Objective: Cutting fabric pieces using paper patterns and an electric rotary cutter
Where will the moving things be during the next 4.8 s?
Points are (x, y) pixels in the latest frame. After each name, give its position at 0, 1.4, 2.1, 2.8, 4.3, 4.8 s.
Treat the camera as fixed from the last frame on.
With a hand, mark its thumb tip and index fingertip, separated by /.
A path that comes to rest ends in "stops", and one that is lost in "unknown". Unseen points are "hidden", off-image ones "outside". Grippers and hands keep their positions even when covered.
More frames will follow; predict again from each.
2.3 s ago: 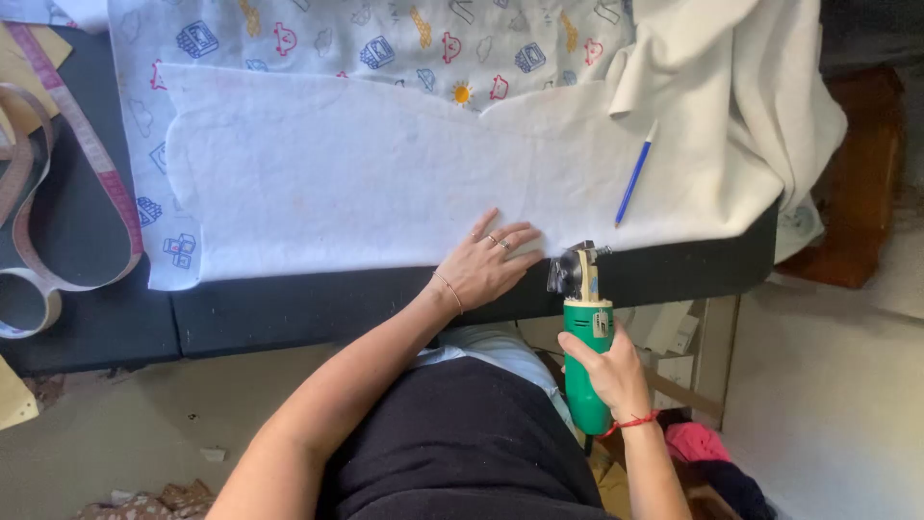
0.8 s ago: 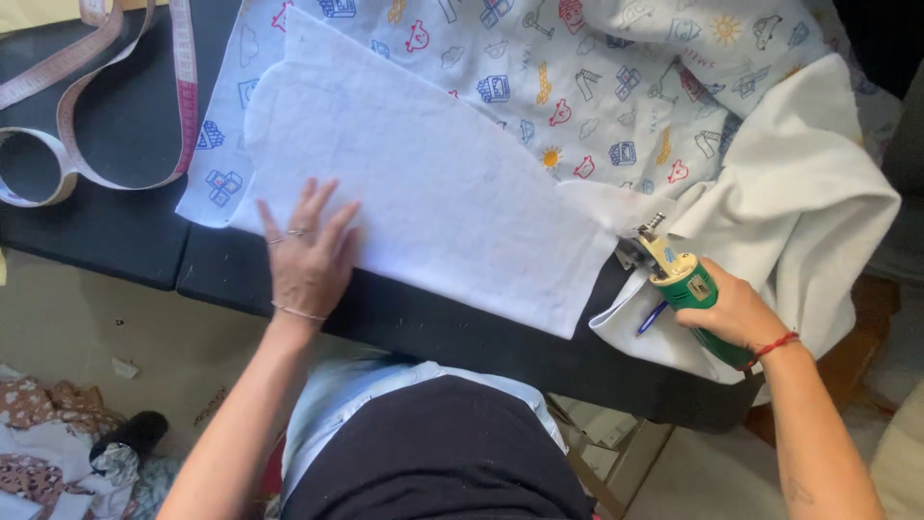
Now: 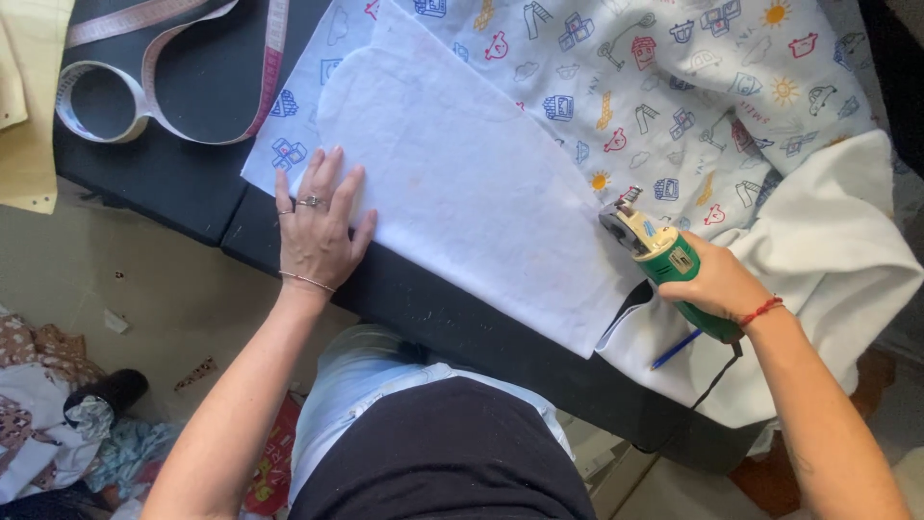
green electric rotary cutter: (670, 264) (607, 105) (585, 93) (520, 103) (642, 394) (680, 386)
left hand: (373, 207)/(360, 168) (359, 206)/(344, 166) (357, 205)/(342, 167) (357, 206)/(342, 164) (304, 205)/(287, 176) (533, 366)/(561, 353)
right hand: (665, 292)/(658, 235) (614, 144)/(602, 103) (600, 134)/(581, 98) (521, 156)/(521, 109) (641, 433)/(633, 374) (682, 420)/(669, 365)

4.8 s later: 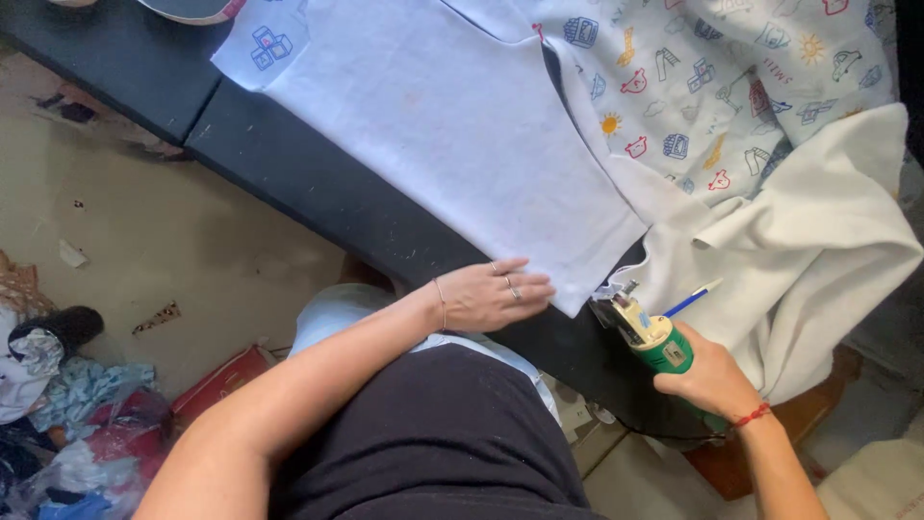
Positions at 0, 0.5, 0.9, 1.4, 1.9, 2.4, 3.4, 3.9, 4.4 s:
green electric rotary cutter: (664, 348) (650, 324) (617, 297) (554, 252) (465, 193) (368, 134) (214, 179) (174, 129) (160, 21)
left hand: (518, 313)/(548, 301) (508, 339)/(549, 314) (509, 343)/(553, 313) (512, 337)/(554, 312) (514, 337)/(553, 308) (513, 340)/(551, 310) outside/(170, 1) (171, 16)/(173, 32) (162, 11)/(163, 24)
right hand: (662, 381)/(655, 327) (636, 358)/(644, 310) (603, 334)/(613, 281) (538, 291)/(551, 243) (451, 234)/(477, 191) (353, 185)/(384, 135) (165, 157)/(230, 185) (106, 74)/(193, 140) outside/(178, 38)

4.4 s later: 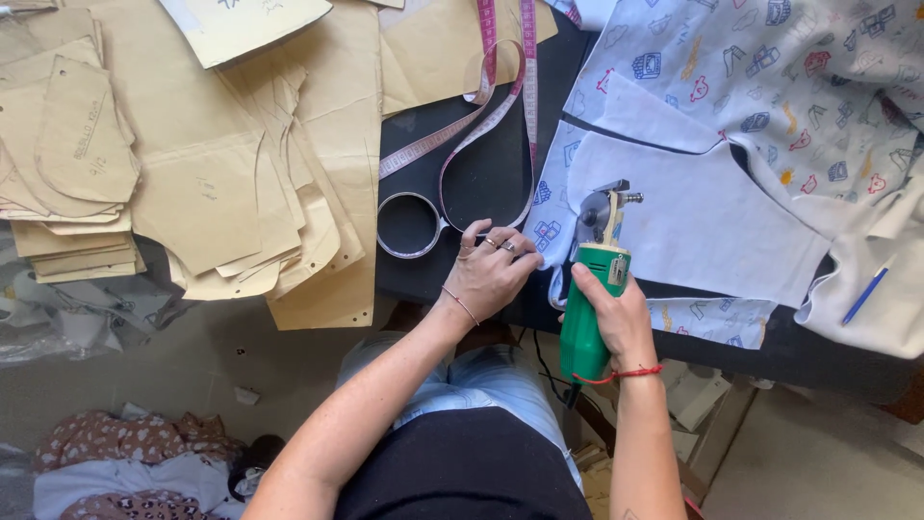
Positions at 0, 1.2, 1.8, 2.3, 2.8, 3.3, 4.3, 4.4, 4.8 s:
green electric rotary cutter: (596, 282) (632, 305) (649, 321) (669, 312) (681, 306) (750, 355) (875, 346) (870, 340) (893, 332)
white cut fabric piece: (693, 220) (693, 220) (693, 220) (693, 220) (693, 220) (693, 220) (712, 246) (686, 237) (680, 232)
long printed fabric offcut: (686, 318) (563, 318) (293, 341) outside hidden hidden hidden hidden hidden
left hand: (534, 256)/(533, 264) (499, 307)/(496, 304) (139, 390)/(146, 382) outside (23, 269)/outside (501, 292)/(513, 278) (790, 267)/(800, 188) (802, 274)/(811, 208) (849, 224)/(855, 213)
right hand: (552, 263)/(574, 278) (605, 311)/(624, 291) (641, 321)/(624, 303) unknown

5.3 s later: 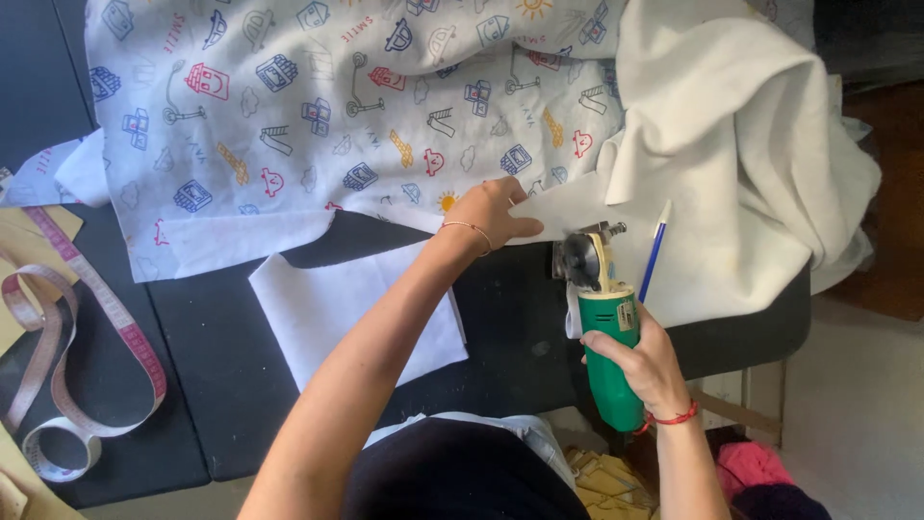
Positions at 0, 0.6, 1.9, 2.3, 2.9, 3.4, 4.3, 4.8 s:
green electric rotary cutter: (606, 321) (604, 289) hidden hidden hidden (540, 314) stops
white-backed fabric scrap strip: (346, 220) (296, 223) outside outside hidden hidden hidden hidden
blue ballpoint pen: (654, 254) (654, 254) hidden hidden (260, 300) outside outside outside
roll of masking tape: (61, 449) (61, 449) (61, 449) (61, 449) (61, 449) (49, 448) outside outside
left hand: (538, 229)/(521, 202) (381, 217)/(367, 194) outside outside outside (21, 504)/outside outside outside
right hand: (584, 337)/(596, 316) (571, 317)/(609, 283) unknown

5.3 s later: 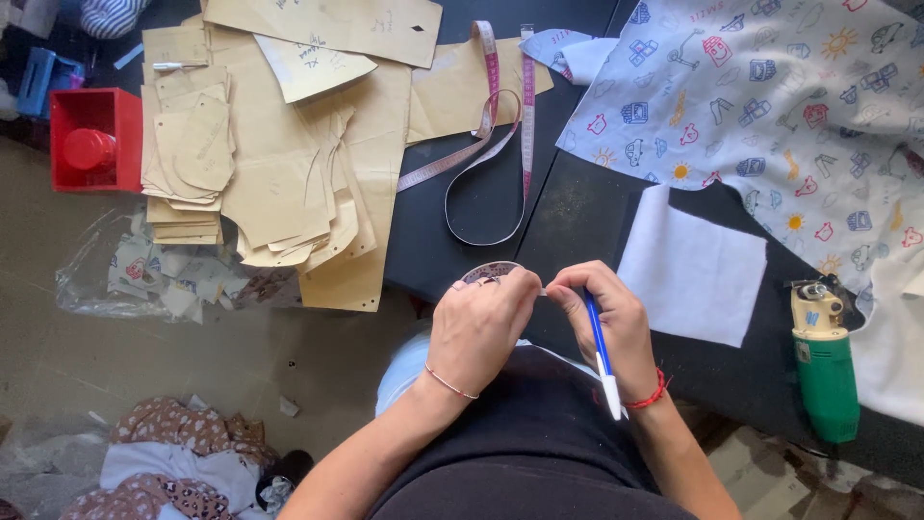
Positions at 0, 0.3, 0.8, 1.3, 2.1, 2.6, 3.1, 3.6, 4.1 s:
green electric rotary cutter: (824, 358) (824, 358) (824, 358) (824, 358) (824, 358) (824, 358) (824, 358) (818, 350) (765, 376)
large printed fleece fabric: (787, 130) (787, 130) (787, 130) (787, 130) (787, 130) (787, 130) (787, 130) (787, 130) outside
white cut fabric piece: (693, 270) (693, 270) (693, 270) (693, 270) outside outside outside hidden hidden
blue ballpoint pen: (602, 351) (606, 371) (728, 287) (724, 285) (656, 284) (600, 273) (555, 264) (583, 261) (583, 261)
roll of masking tape: (491, 282) (491, 295) (419, 239) (447, 214) stops
left hand: (534, 290)/(530, 285) (543, 294)/(545, 296) (478, 222)/(487, 188) (639, 254)/(624, 230) outside outside (291, 82)/(279, 74) (610, 190)/(611, 167) (611, 124)/(571, 105)
right hand: (553, 287)/(551, 294) (564, 296)/(562, 299) (726, 292)/(734, 289) (715, 291)/(743, 281) (621, 270)/(626, 272) unknown

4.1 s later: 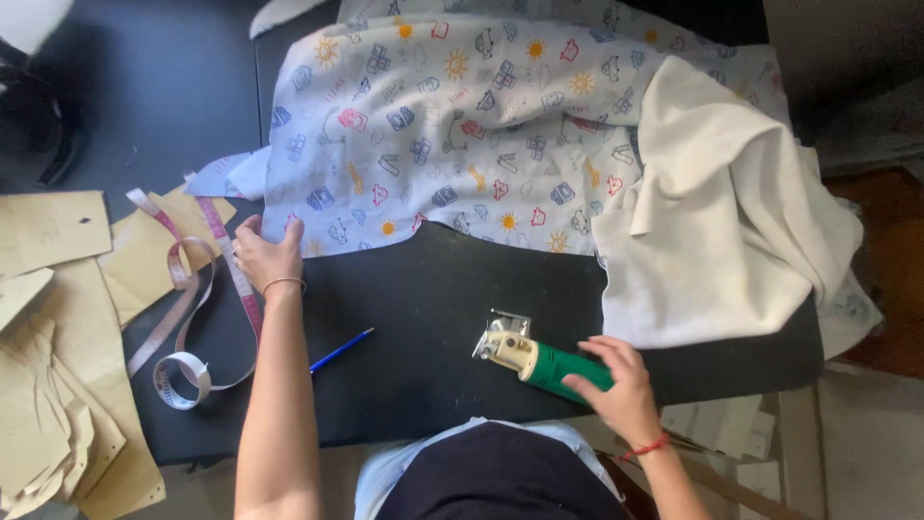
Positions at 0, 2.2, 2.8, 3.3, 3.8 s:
large printed fleece fabric: (556, 159) (503, 107) (544, 224) (542, 212) (533, 128)
left hand: (297, 220)/(257, 219) (52, 290)/(103, 110) (330, 381)/(338, 345) (326, 379)/(341, 347) (330, 146)/(325, 158)

